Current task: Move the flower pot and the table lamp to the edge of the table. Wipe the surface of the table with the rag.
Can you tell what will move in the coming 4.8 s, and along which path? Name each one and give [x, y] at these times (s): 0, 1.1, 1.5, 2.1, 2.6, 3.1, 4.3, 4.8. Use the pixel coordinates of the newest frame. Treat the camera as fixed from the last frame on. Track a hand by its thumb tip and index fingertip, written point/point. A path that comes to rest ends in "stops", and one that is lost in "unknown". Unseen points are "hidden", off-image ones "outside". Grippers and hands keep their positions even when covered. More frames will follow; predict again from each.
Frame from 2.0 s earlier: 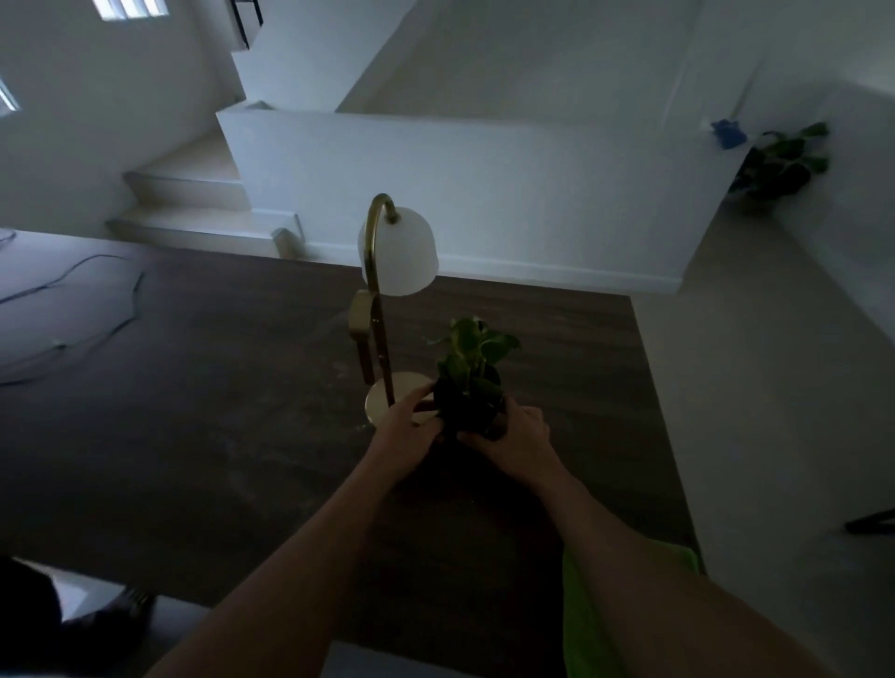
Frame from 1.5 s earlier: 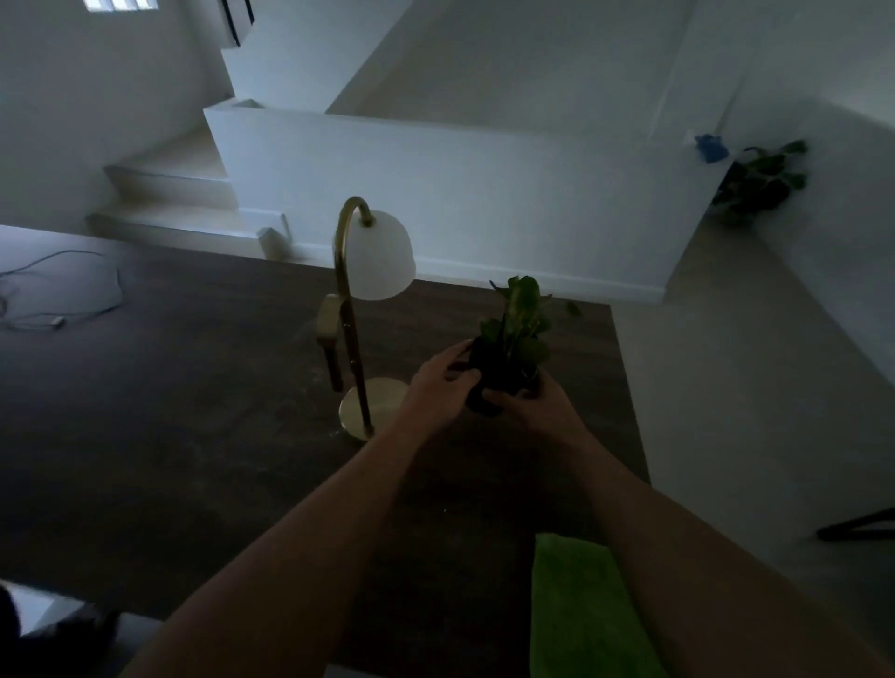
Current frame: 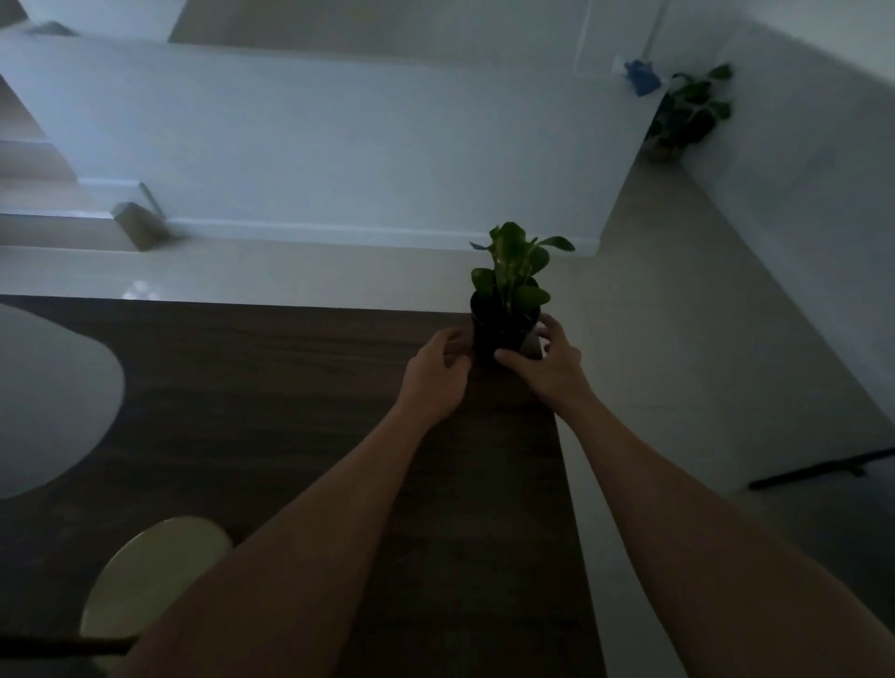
brass table lamp with white shade: [63, 559] [63, 559] [15, 538] [177, 388] [377, 250] [416, 228] [323, 329] [323, 329]
left hand: [464, 357]/[461, 331] outside outside/[44, 632] [259, 559]/[189, 501] [402, 400]/[341, 359] [427, 368]/[377, 335] [347, 673]/[341, 677] outside
right hand: [495, 354]/[534, 321] [96, 670]/[124, 630] [40, 658]/[73, 640] [192, 495]/[209, 491] [370, 337]/[375, 339] [402, 311]/[408, 315] [423, 634]/outside outside

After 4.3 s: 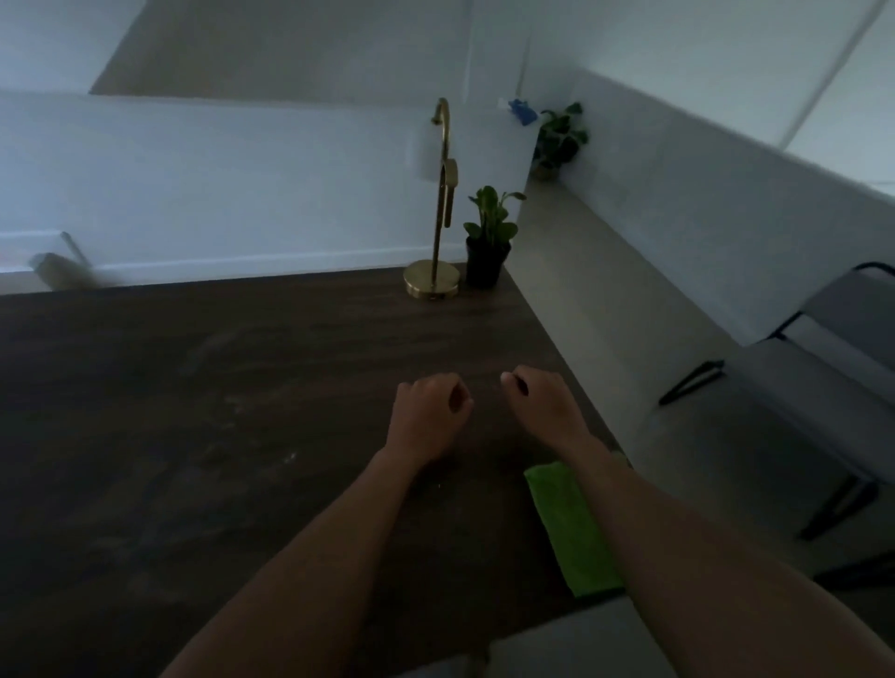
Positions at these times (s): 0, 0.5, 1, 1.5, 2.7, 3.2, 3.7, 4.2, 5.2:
green rag: [576, 527] [576, 527] [590, 539] [594, 526] [612, 435] [611, 467] [616, 444] [656, 417] [563, 476]
left hand: [471, 401]/[469, 400] [558, 495]/[549, 463] [517, 503]/[513, 481] [538, 481]/[536, 447] [626, 346]/[628, 341] [616, 337]/[619, 331] [557, 369]/[561, 360] [525, 375]/[535, 365] [425, 455]/[411, 420]
right hand: [505, 374]/[520, 398] [602, 500]/[620, 461] [567, 510]/[589, 459] [606, 481]/[631, 468] [660, 349]/[657, 341] [647, 335]/[653, 330] [701, 310]/[676, 313] [735, 389]/[716, 393] [545, 450]/[569, 427]

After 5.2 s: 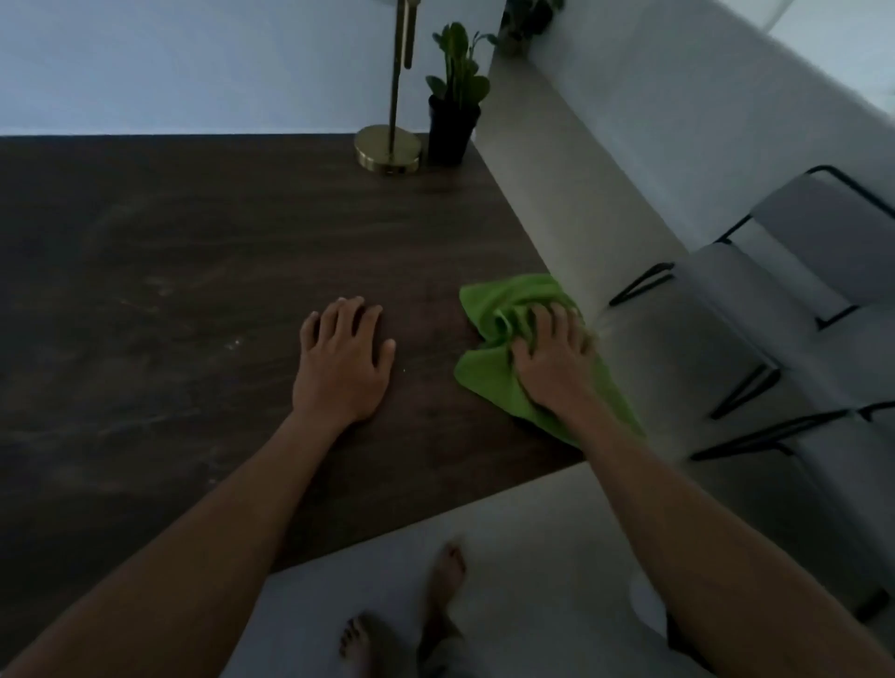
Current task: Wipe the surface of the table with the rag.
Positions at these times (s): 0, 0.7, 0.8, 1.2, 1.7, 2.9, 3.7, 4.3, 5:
green rag: [538, 358] [519, 348] [496, 382] [541, 390] [426, 436] [495, 271] [493, 234] [482, 222] [404, 220]
left hand: [390, 340]/[373, 304] [382, 322]/[364, 291] [377, 318]/[360, 287] [373, 316]/[356, 289] [348, 311]/[355, 295] [422, 234]/[400, 214] [420, 234]/[398, 213] [411, 228]/[393, 216] [329, 250]/[293, 220]
right hand: [516, 337]/[540, 316] [458, 337]/[483, 299] [431, 392]/[445, 337] [504, 358]/[526, 327] [371, 461]/[392, 392] [471, 253]/[484, 221] [484, 225]/[489, 213] [464, 219]/[470, 200] [351, 228]/[346, 189]

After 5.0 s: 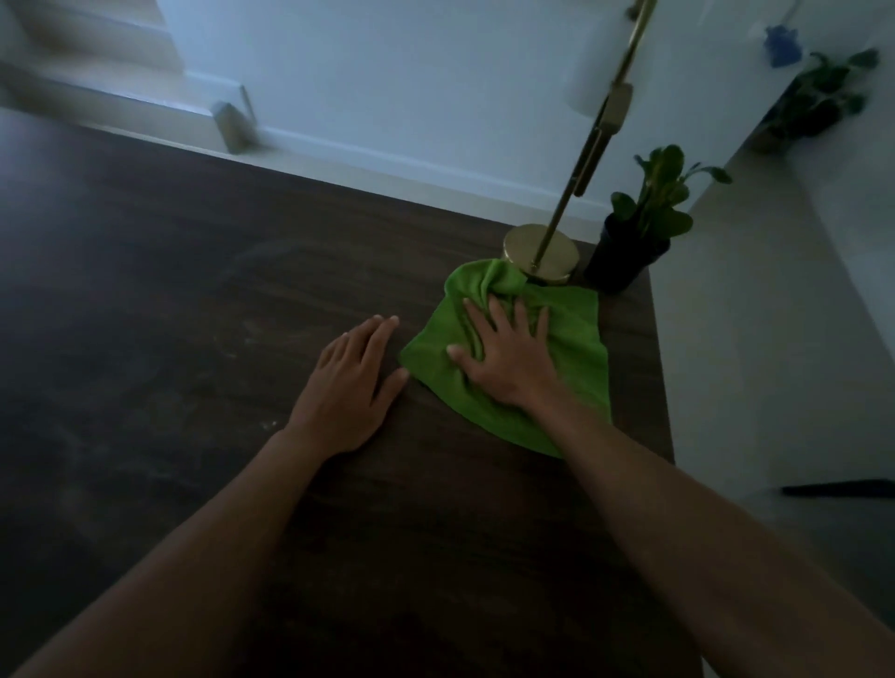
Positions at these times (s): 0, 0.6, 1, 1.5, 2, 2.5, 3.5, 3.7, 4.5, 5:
green rag: [515, 352] [444, 280] [442, 265] [434, 317] [477, 358] [524, 584] outside outside [202, 648] [210, 472]
left hand: [405, 370]/[391, 320] [394, 336]/[377, 299] [395, 333]/[374, 293] [378, 330]/[359, 296] [300, 433]/[303, 388] [164, 502]/[184, 443] [90, 547]/[106, 476] [61, 546]/[85, 476] outside outside
right hand: [449, 343]/[468, 297] [404, 255]/[444, 220] [402, 236]/[435, 209] [371, 319]/[387, 282] [416, 339]/[433, 305] [449, 588]/[463, 507] outside/[559, 614] outside outside/[168, 583] [129, 454]/[165, 392]

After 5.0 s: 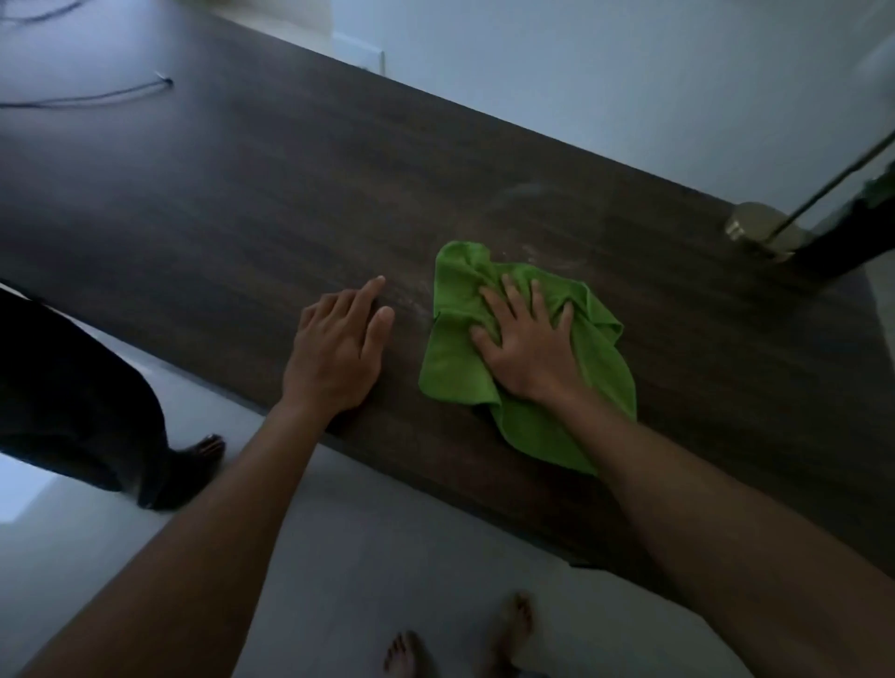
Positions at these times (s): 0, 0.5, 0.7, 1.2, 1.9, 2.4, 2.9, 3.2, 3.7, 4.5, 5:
green rag: [524, 352] [461, 365] [548, 419] [434, 365] [431, 384] [459, 320] [489, 375] [481, 286] [578, 168] [614, 340] [640, 196]
left hand: [383, 309]/[375, 279] [372, 293]/[357, 253] [372, 296]/[355, 253] [352, 284]/[337, 245] [339, 275]/[325, 237] [351, 276]/[338, 236] [399, 305]/[375, 256] [425, 243]/[400, 220] [499, 206]/[479, 179] [505, 205]/[483, 187] [505, 220]/[482, 185]
right hand: [474, 324]/[485, 285] [389, 377]/[394, 326] [482, 419]/[476, 372] [357, 379]/[362, 328] [336, 405]/[346, 347] [381, 306]/[390, 269] [420, 383]/[421, 334] [422, 266]/[418, 235] [544, 149]/[552, 136] [559, 351]/[571, 313] [609, 167]/[619, 156]

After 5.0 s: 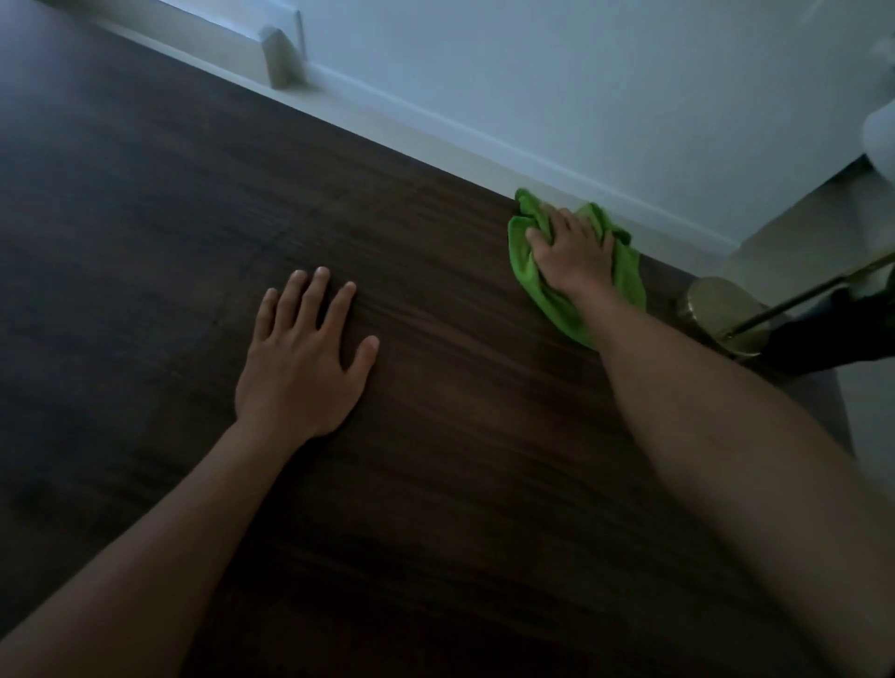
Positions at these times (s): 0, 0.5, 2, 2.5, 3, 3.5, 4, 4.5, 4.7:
green rag: [573, 263] [593, 359] [252, 246] [354, 312] [250, 565] [45, 649] [21, 490] [391, 459] [331, 607]
left hand: [374, 336]/[344, 275] [374, 336]/[348, 278] [219, 561]/[228, 482] outside outside outside outside outside [159, 583]/[177, 442]
right hand: [533, 227]/[548, 206] [537, 332]/[560, 304] [168, 274]/[171, 219] [260, 309]/[291, 256] [189, 616]/[158, 527] outside outside [303, 467]/[322, 400] [238, 640]/[245, 546]

